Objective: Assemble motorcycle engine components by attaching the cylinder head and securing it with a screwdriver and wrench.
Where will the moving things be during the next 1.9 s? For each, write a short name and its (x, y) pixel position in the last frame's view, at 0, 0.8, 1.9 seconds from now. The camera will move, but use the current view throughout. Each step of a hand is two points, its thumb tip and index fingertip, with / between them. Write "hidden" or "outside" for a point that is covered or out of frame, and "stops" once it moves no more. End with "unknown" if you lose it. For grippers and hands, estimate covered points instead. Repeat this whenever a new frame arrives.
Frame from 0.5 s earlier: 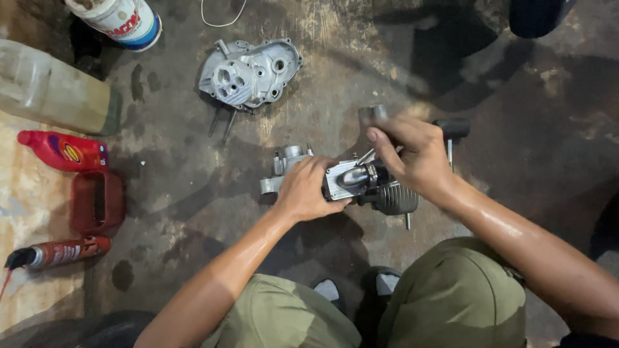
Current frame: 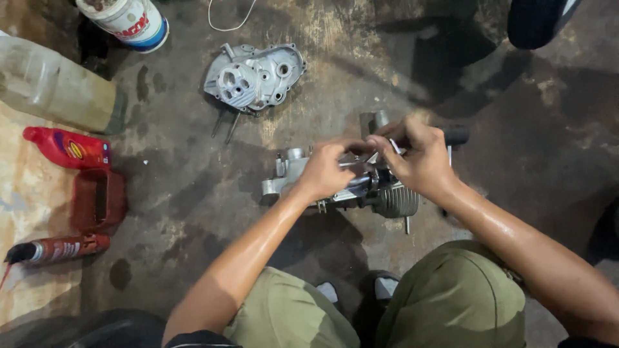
slim metal hand tool: (374, 155) (379, 157) (380, 141)
left hand: (371, 168)/(367, 152) (369, 165)/(374, 160) (350, 161)/(361, 154)
right hand: (373, 139)/(386, 140) (375, 152)/(380, 144) (375, 154)/(374, 147)

